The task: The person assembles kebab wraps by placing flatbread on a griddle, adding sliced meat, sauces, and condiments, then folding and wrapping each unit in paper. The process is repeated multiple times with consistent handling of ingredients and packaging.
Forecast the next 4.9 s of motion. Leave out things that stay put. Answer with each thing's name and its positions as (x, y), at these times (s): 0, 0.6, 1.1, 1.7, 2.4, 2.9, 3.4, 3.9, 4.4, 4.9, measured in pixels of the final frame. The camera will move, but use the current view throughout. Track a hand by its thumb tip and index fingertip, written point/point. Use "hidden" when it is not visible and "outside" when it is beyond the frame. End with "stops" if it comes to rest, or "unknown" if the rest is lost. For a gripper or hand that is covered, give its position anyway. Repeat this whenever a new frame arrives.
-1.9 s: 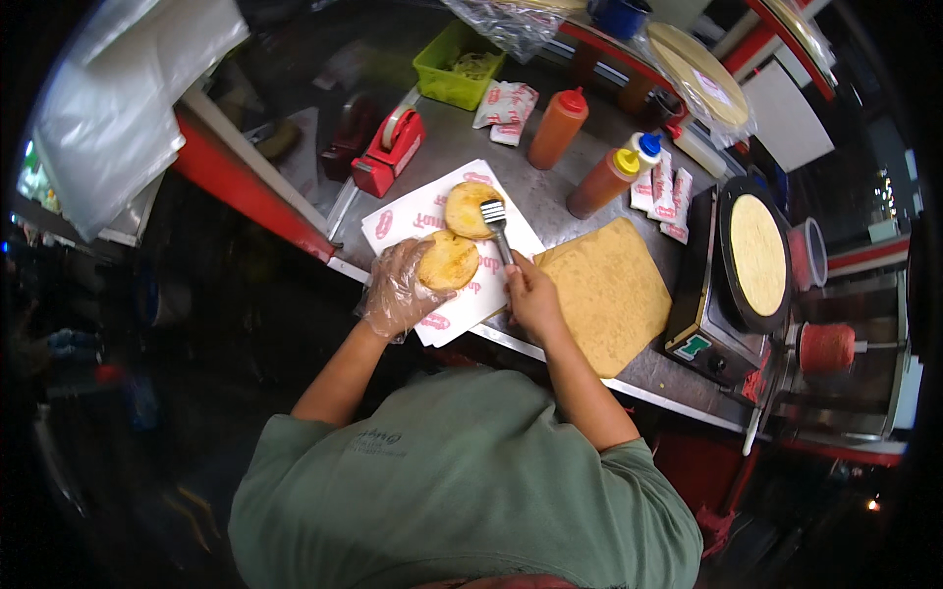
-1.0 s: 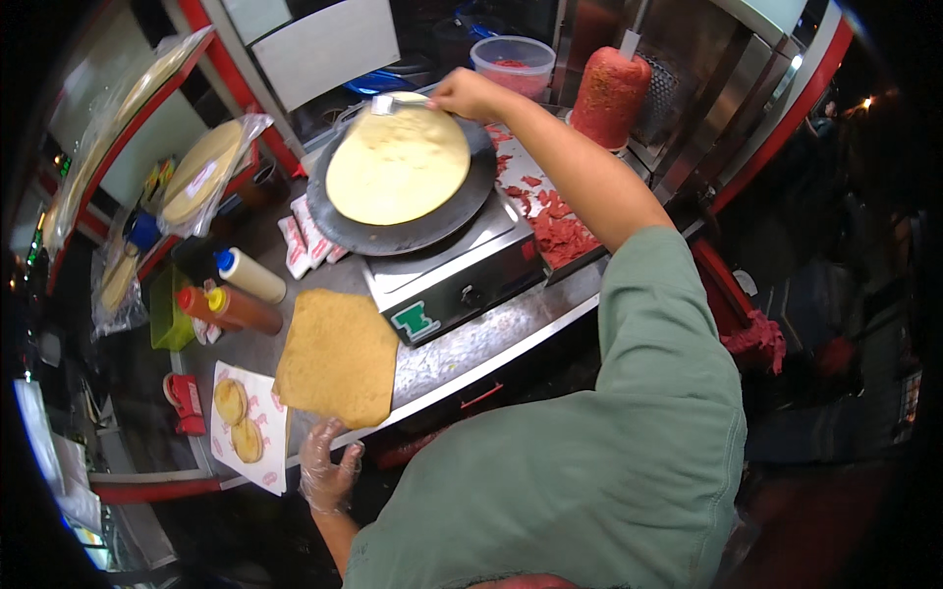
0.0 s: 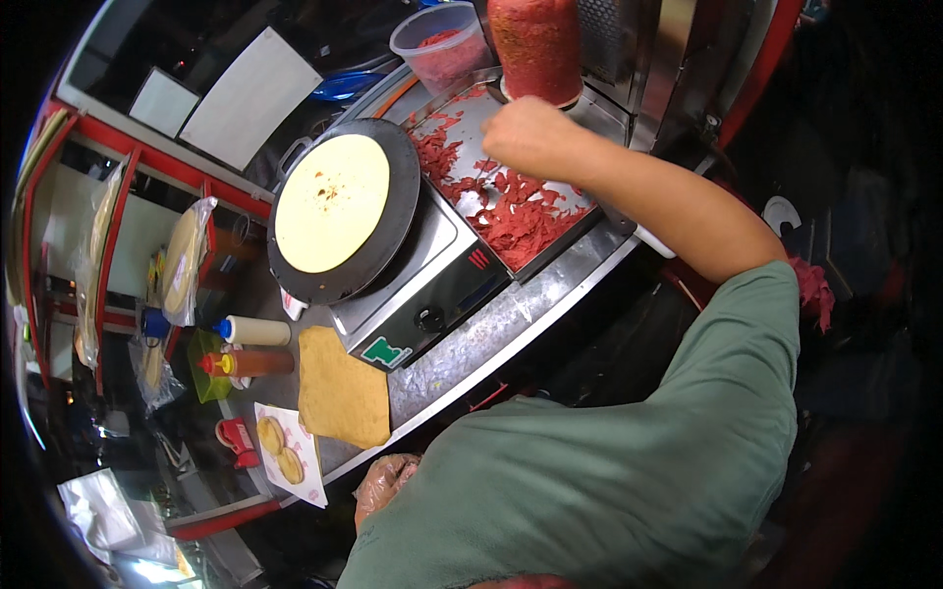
metal tongs: hidden hidden (448, 101) (461, 83) (558, 150) (546, 137) (514, 144) (467, 127) (527, 144) hidden
yellow-capped red sauce bottle: (258, 362) (258, 362) (258, 362) (258, 362) (258, 362) (258, 362) (258, 362) (258, 362) (258, 362) (268, 401)
left hand: (417, 469)/(418, 470) (421, 471)/(418, 473) (424, 473)/(422, 474) (431, 478)/(432, 479) (443, 480)/(445, 480) (439, 474)/(440, 475) (405, 471)/(403, 473) (433, 479)/(436, 478) (319, 460)/(330, 451) (284, 405)/(257, 387)
right hand: (502, 151)/(502, 149) (487, 142)/(487, 140) (466, 110)/(465, 104) (488, 90)/(491, 90) (583, 173)/(596, 152) (549, 165)/(562, 149) (554, 187)/(567, 173) (488, 137)/(494, 122) (536, 144)/(546, 118) (299, 377)/(290, 380)

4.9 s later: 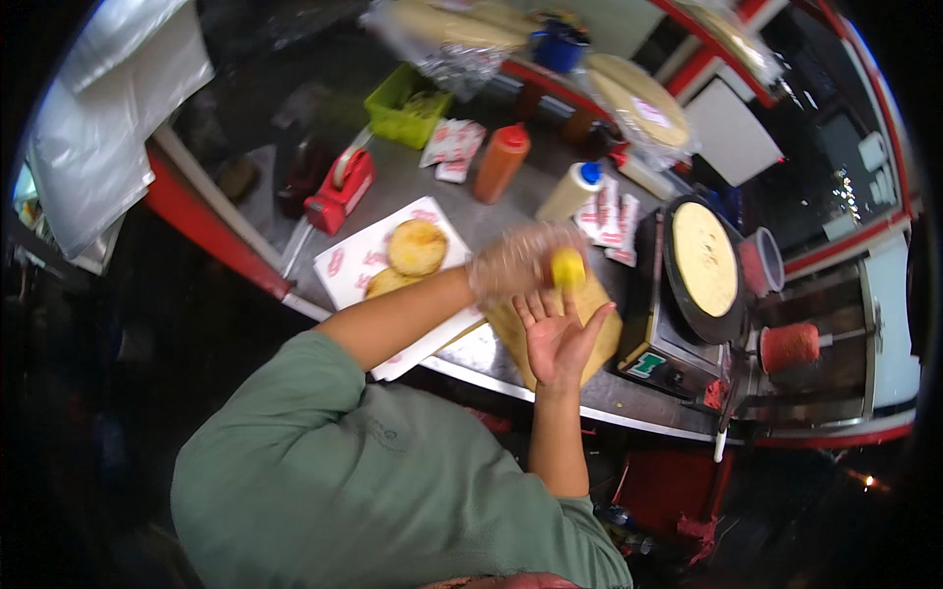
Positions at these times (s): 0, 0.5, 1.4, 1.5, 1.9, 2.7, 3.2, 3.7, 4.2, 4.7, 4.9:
yellow-capped red sauce bottle: (563, 274) (460, 214) (416, 339) (464, 273) (522, 186) stops
blue-capped mayonnaise bottle: (570, 193) (570, 193) (570, 193) (570, 193) (559, 220) (499, 232) (498, 217) (471, 206) (448, 267) (462, 272) (448, 269)
left hand: (556, 290)/(581, 256) (344, 390)/(347, 369) (424, 281)/(440, 266) (490, 255)/(475, 210) (569, 252)/(567, 191) (362, 405)/(369, 390) (321, 405)/(320, 405) (309, 404)/(310, 405) (301, 416)/(302, 416) (308, 396)/(307, 395) (306, 398)/(306, 400)
right hand: (614, 306)/(577, 282) (444, 212)/(466, 196) (457, 350)/(487, 271) (513, 271)/(553, 234) (549, 224)/(585, 201) (498, 221)/(520, 202) (490, 203)/(515, 189) (459, 194)/(482, 179) (447, 243)/(468, 226) (461, 256)/(480, 241) (444, 258)/(463, 239)

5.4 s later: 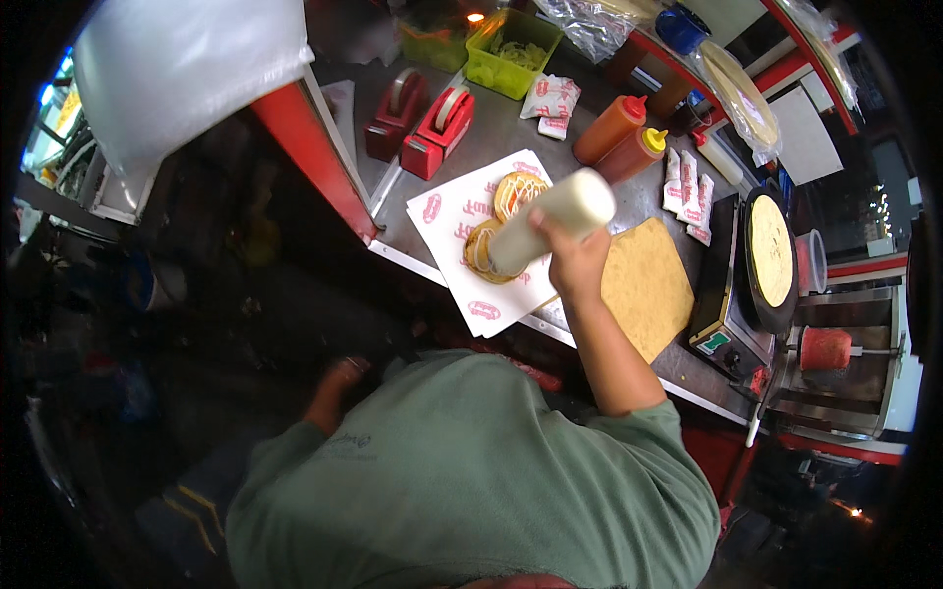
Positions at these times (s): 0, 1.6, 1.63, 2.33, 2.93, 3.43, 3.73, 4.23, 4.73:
metal tongs: hidden hidden hidden (796, 314) (775, 280) (809, 334) (778, 289) (802, 291) (760, 290)
blue-capped mayonnaise bottle: (550, 222) (577, 271) (597, 275) (639, 148) (675, 167) stops
left hand: (369, 362)/(366, 364) (544, 203)/(574, 216) (559, 204)/(585, 217) (650, 148)/(628, 115) (626, 352)/(629, 333) (584, 354)/(591, 341) (640, 363)/(647, 346) (691, 400)/(685, 382) (729, 393)/(707, 392)
right hand: (536, 218)/(553, 203) (573, 277)/(585, 247) (580, 303)/(583, 277) (790, 331)/(793, 324) (774, 313)/(778, 298) (812, 353)/(816, 337) (782, 322)/(786, 303) (799, 303)/(801, 295) (752, 299)/(755, 289)

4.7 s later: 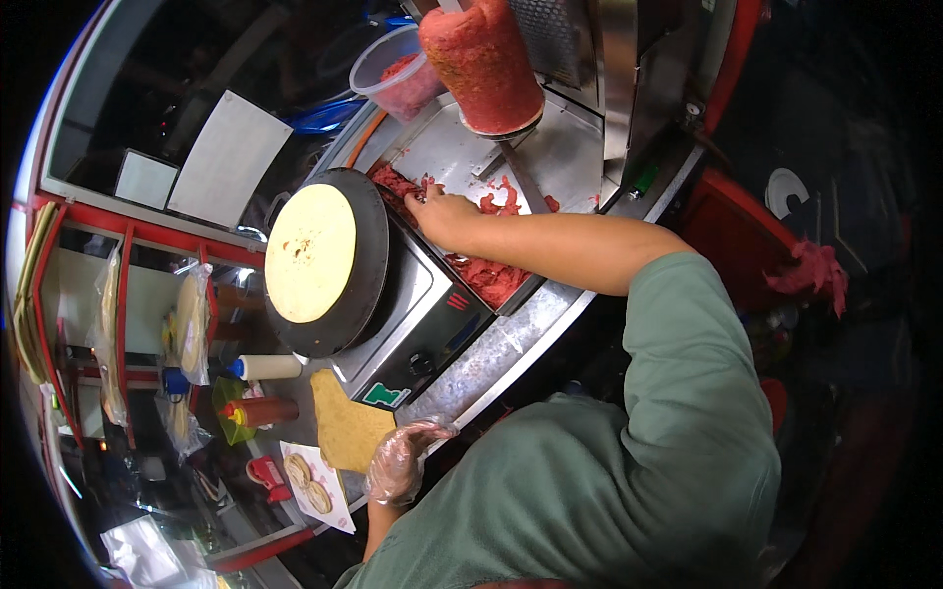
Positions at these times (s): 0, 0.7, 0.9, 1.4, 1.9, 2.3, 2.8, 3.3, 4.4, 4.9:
metal tongs: (418, 193) (426, 123) (339, 190) (315, 479) (303, 404) (462, 202) (447, 141) (403, 180) (315, 476) (421, 153)
portion of sliced red meat: (395, 183) (387, 138) (304, 231) (315, 495) stops
left hand: (404, 442)/(434, 428) (357, 530)/(364, 520) (331, 538)/(324, 533) (346, 484)/(303, 487) (332, 487)/(305, 479) (314, 471)/(295, 462) (426, 445)/(419, 432) (419, 448)/(417, 443) (345, 488)/(302, 489) (336, 492)/(326, 481)
right hand: (425, 215)/(420, 199) (450, 137)/(445, 127) (374, 202)/(367, 186) (330, 479)/(316, 472) (335, 435)/(319, 404) (498, 225)/(480, 208) (450, 166)/(454, 152) (417, 195)/(417, 188) (332, 481)/(319, 467) (437, 184)/(444, 170)

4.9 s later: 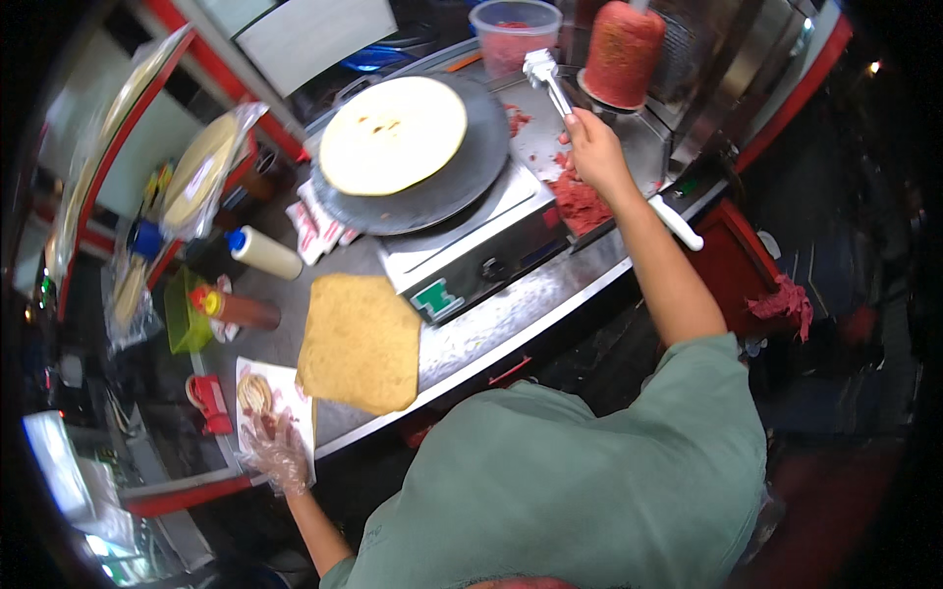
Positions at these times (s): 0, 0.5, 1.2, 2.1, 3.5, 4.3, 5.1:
metal tongs: (556, 91) (508, 109) (484, 115) (283, 404) (461, 138) (499, 117) (498, 112)
left hand: (293, 432)/(283, 417) (281, 422)/(276, 413) (283, 427)/(273, 413) (277, 430)/(273, 429) (262, 434)/(252, 433) (286, 363)/(273, 354) (312, 399)/(302, 392)
right hand: (564, 119)/(562, 114) (524, 130)/(515, 121) (497, 128)/(494, 127) (309, 404)/(299, 394) (498, 156)/(490, 135) (507, 137)/(505, 131) (506, 131)/(502, 124)

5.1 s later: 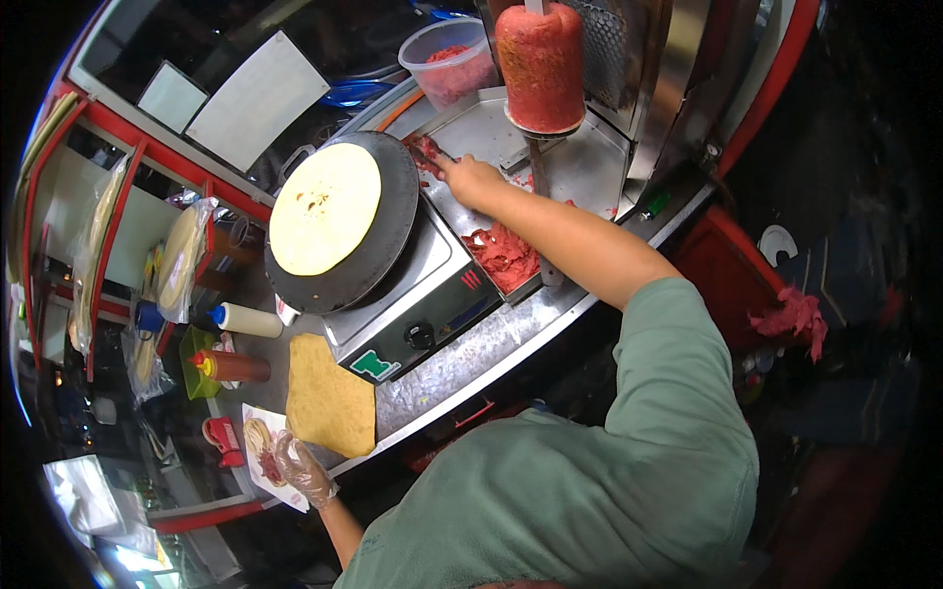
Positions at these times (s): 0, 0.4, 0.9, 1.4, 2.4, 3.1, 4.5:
metal tongs: (435, 155) (461, 162) (452, 171) (280, 366) (418, 146) (377, 155) hidden
round toasted flatbread: (326, 208) (326, 208) (326, 208) (326, 208) (326, 208) (320, 238) (300, 224)
left hand: (296, 444)/(288, 437) (303, 457)/(295, 450) (295, 455)/(290, 448) (285, 476)/(251, 478) (268, 474)/(242, 471) (368, 454)/(347, 440) (245, 421)/(237, 407)
right hand: (445, 174)/(443, 165) (474, 179)/(470, 171) (472, 188)/(465, 175) (298, 375)/(287, 357) (425, 145)/(448, 160) (386, 138)/(411, 142) (310, 367)/(296, 339)

